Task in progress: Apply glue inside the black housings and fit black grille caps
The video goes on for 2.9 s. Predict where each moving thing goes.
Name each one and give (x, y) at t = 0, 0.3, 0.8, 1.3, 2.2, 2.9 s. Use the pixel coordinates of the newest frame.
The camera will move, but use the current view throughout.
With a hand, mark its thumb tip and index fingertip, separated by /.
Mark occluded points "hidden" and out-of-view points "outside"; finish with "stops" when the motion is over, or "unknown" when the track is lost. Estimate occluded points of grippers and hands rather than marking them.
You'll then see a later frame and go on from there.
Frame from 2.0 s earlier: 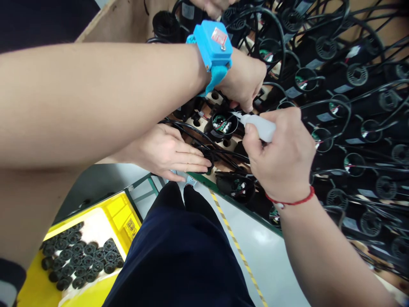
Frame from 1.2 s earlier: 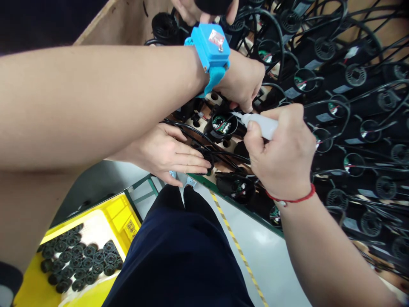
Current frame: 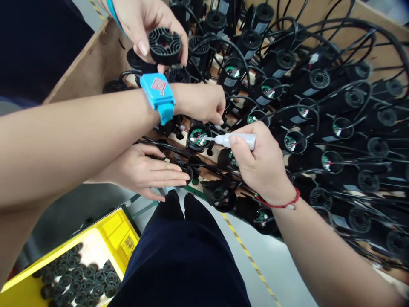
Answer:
small white glue bottle: (236, 141) (238, 136) (238, 129) (236, 127) (242, 140) (219, 152)
left hand: (161, 189)/(188, 187) (160, 184)/(185, 186) (181, 173)/(196, 177) unknown
right hand: (231, 138)/(234, 142) (233, 135)/(236, 138) (232, 130)/(233, 132) (230, 128)/(233, 131) (233, 145)/(233, 140) (213, 153)/(218, 150)

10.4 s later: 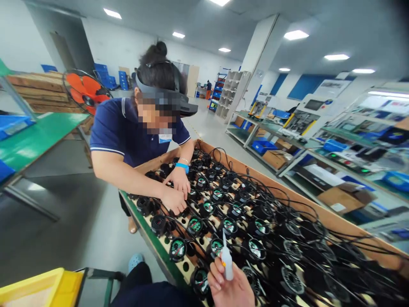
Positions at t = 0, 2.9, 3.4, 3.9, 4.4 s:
small white glue bottle: (227, 261) (242, 287) (240, 277) (226, 258) (222, 256)
left hand: (189, 191)/(174, 199) (112, 169)/(114, 162) (127, 220)/(139, 216) (164, 259)/(170, 267) (161, 286)/(160, 289)
right hand: (228, 261)/(222, 262) (245, 291)/(237, 287) (244, 279)/(240, 281) (230, 259)/(226, 254) (226, 259)/(221, 255)

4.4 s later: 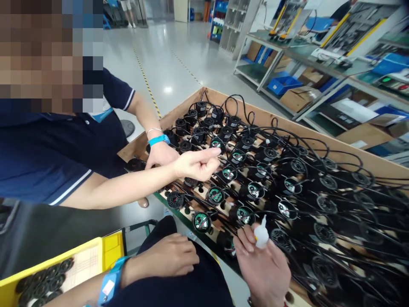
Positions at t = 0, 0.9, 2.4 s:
small white glue bottle: (261, 235) (292, 262) (298, 258)
left hand: (195, 266)/(195, 264) (212, 284)/(214, 280) (189, 222)/(194, 213)
right hand: (267, 239)/(260, 234) (298, 265)/(290, 261) (303, 262)/(291, 251)

